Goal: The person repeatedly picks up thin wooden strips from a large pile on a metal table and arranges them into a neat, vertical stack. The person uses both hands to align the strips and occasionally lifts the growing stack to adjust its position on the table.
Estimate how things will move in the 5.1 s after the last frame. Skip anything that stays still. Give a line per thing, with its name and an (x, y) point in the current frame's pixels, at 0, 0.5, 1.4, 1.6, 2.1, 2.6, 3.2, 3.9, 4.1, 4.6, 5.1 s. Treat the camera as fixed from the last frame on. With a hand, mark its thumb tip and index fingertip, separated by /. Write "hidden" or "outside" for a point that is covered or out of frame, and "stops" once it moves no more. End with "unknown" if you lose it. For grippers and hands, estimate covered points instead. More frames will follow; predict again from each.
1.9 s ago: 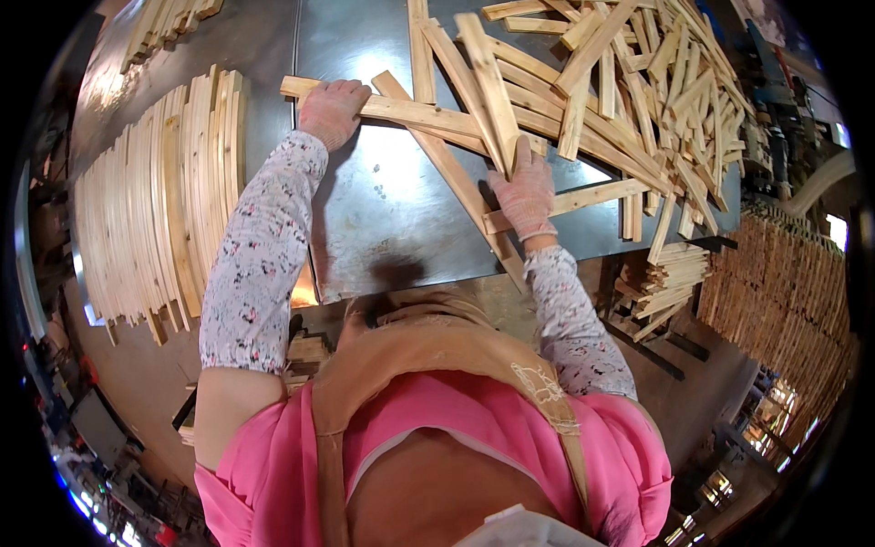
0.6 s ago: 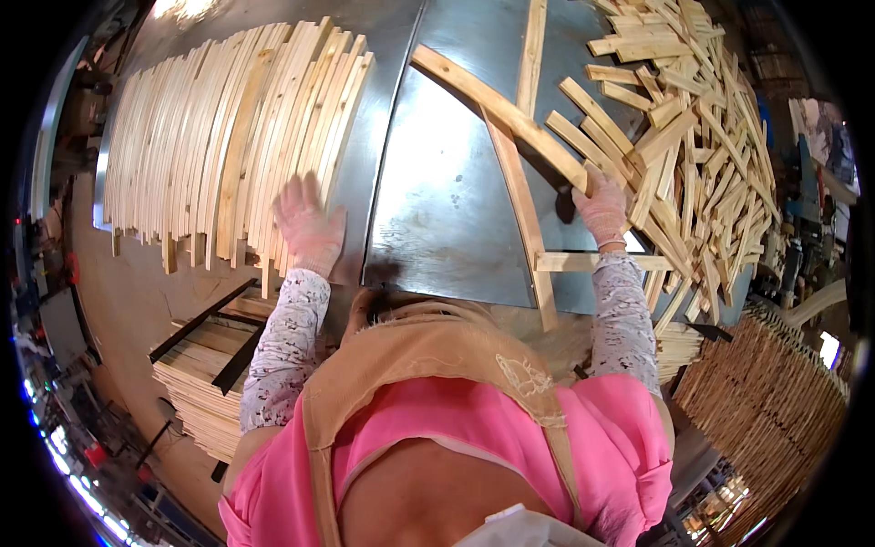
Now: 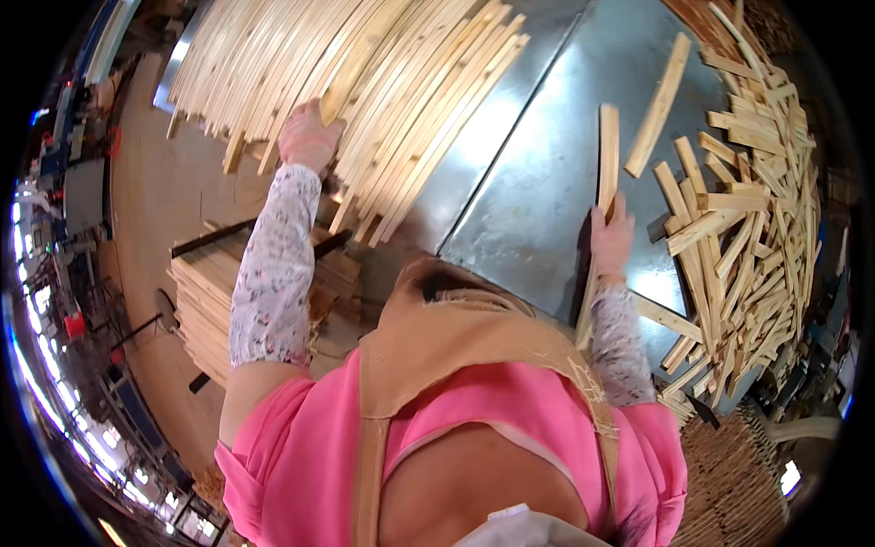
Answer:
long reddish wooden strip: (603, 219) (465, 137) hidden hidden hidden hidden hidden hidden hidden hidden hidden
pale knotted wooden strip: (656, 313) (656, 313) (656, 313) (666, 322) (641, 227) (517, 133) (487, 140) hidden hidden hidden hidden
pinkish wooden strip: hidden hidden (694, 293) (694, 293) (687, 285) (588, 194) (494, 145) hidden hidden hidden hidden
long tan wooden strip: hidden hidden (700, 260) (700, 260) (700, 260) (700, 260) (699, 248) (629, 222) (590, 197) (503, 136) hidden
yellow knotted wooden strip: hidden hidden (702, 256) (702, 256) (702, 256) (702, 256) (702, 256) (636, 216) (624, 197) (524, 130) (523, 140)
light tan wooden strip: hidden hidden (693, 202) (693, 202) (693, 202) (693, 202) (693, 202) (693, 202) (583, 146) (499, 121) hidden
left hand: (340, 122)/(317, 98) (333, 128)/(315, 101) (361, 118)/(335, 92) (529, 205)/(528, 185) (623, 201)/(618, 224) (503, 158)/(478, 141) (503, 204)/(495, 176) (630, 219)/(625, 212) (591, 194)/(579, 184) (496, 174)/(476, 143) (619, 197)/(617, 153)
right hand: (594, 203)/(617, 188) (550, 108)/(575, 104) (614, 286)/(625, 260) (647, 306)/(658, 289) (682, 301)/(697, 289) (585, 185)/(582, 185) (689, 259)/(701, 250) (638, 228)/(627, 224) (617, 219)/(615, 207) (462, 241)/(474, 217) (726, 192)/(735, 180)

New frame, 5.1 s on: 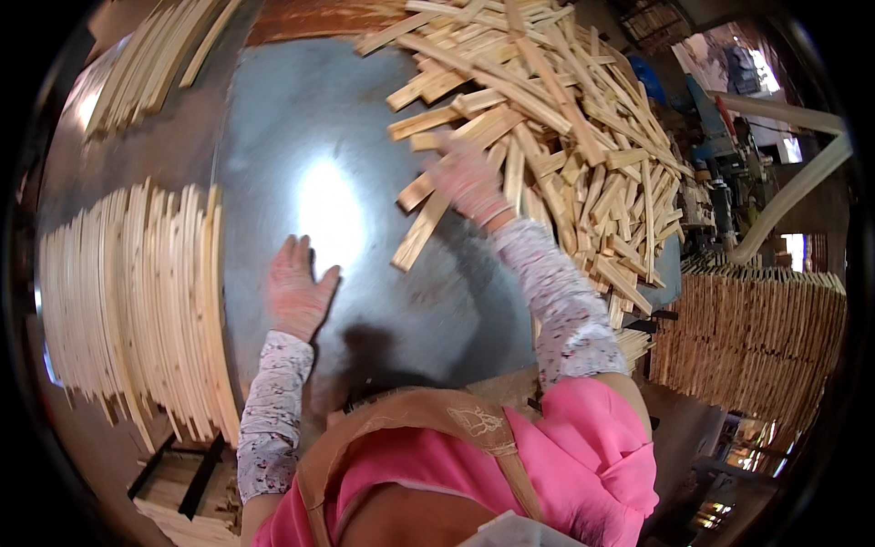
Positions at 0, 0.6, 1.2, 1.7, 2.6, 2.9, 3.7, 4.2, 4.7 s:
long pale wooden strip: hidden (462, 107) (339, 210) (228, 319) hidden hidden hidden hidden hidden
short golden wooden strip: hidden hidden (514, 256) (520, 262) (251, 301) (234, 324) hidden hidden hidden
dark-streaked wooden strip: hidden hidden (398, 243) (398, 243) (398, 243) (398, 243) (300, 255) (287, 256) hidden
wooden strip with small knots: hidden hidden (462, 258) (462, 258) (431, 276) (437, 293) (413, 223) (381, 233) (442, 200)
left hand: (332, 273)/(301, 239) (424, 232)/(405, 190) (327, 319)/(306, 297) (234, 364)/(205, 350) (255, 374)/(237, 364) (271, 334)/(244, 309) (309, 308)/(301, 305) (299, 303)/(290, 293) (396, 127)/(406, 77)
right hand: (428, 167)/(439, 141) (514, 121)/(535, 114) (349, 272)/(358, 255) (488, 301)/(515, 281) (509, 307)/(511, 282) (513, 328)/(518, 302) (435, 257)/(415, 253) (420, 306)/(408, 288) (471, 279)/(456, 258)

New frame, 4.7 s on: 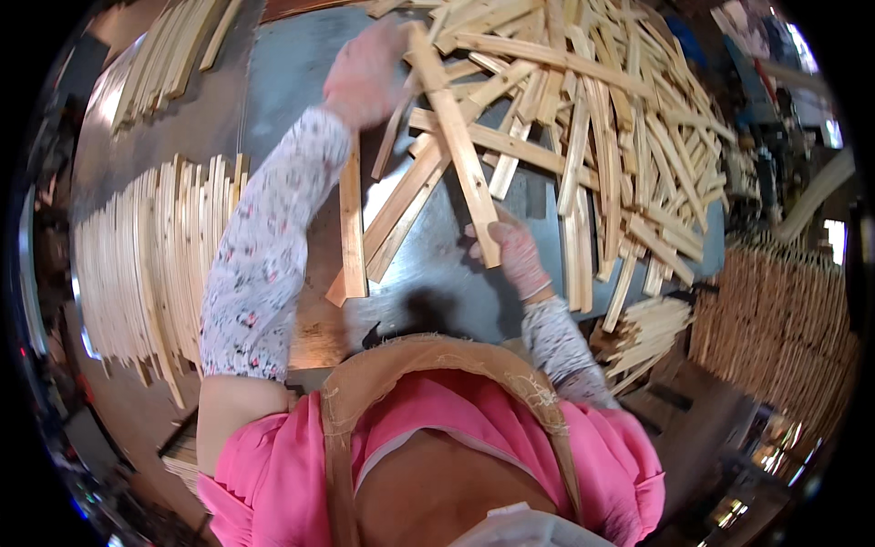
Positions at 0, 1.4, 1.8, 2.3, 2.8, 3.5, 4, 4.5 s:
wooden strip with small knots: (457, 144) (646, 358) (680, 351) hidden hidden hidden hidden hidden
bunch of wooden strips: hidden (682, 235) (682, 235) (664, 228) (587, 228) (305, 233) (234, 262) (227, 275)
long pale pink wooden strip: hidden (661, 251) (661, 251) (652, 289) (639, 307) (381, 238) (299, 261) (292, 270)
left hand: (402, 76)/(405, 27) (576, 341)/(565, 323) (612, 314)/(610, 301) (646, 240)/(654, 216) (563, 290)/(571, 261) (342, 299)/(341, 267) (233, 309)/(241, 280) (247, 331)/(243, 307)
right hand: (492, 225)/(478, 205) (640, 341)/(635, 344) (676, 308)/(684, 306) (674, 302)/(674, 292) (651, 299)/(652, 283) (383, 246)/(384, 223) (296, 267)/(306, 240) (290, 284)/(300, 254)

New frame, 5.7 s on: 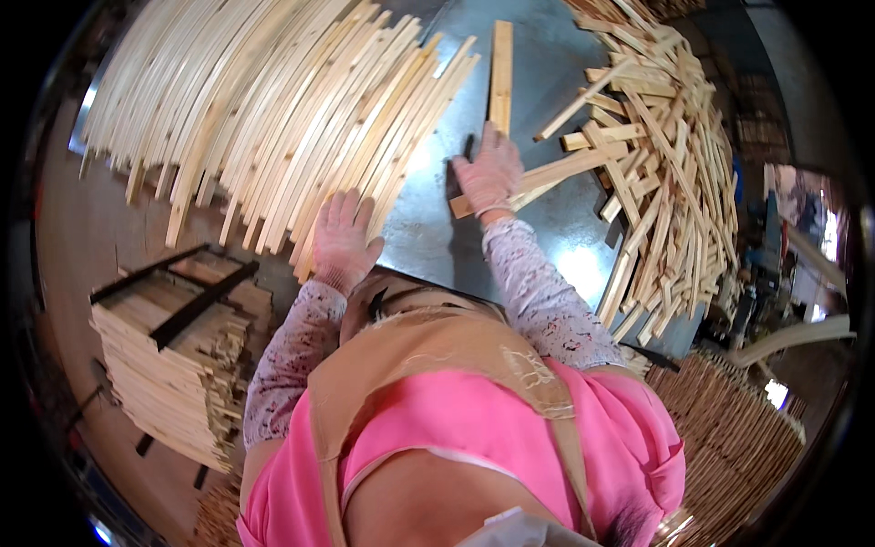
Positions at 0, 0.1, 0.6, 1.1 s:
flat golden wooden strip: (500, 98) (504, 106) (436, 145) hidden
slender pale wooden strip: (582, 98) (582, 98) (592, 98) (478, 131)
left hand: (380, 239)/(367, 196) (378, 239)/(367, 196) (400, 218)/(394, 186) (465, 201)/(445, 192)
right hand: (455, 160)/(479, 134) (487, 158)/(511, 135) (543, 125)/(556, 125) (597, 200)/(605, 180)

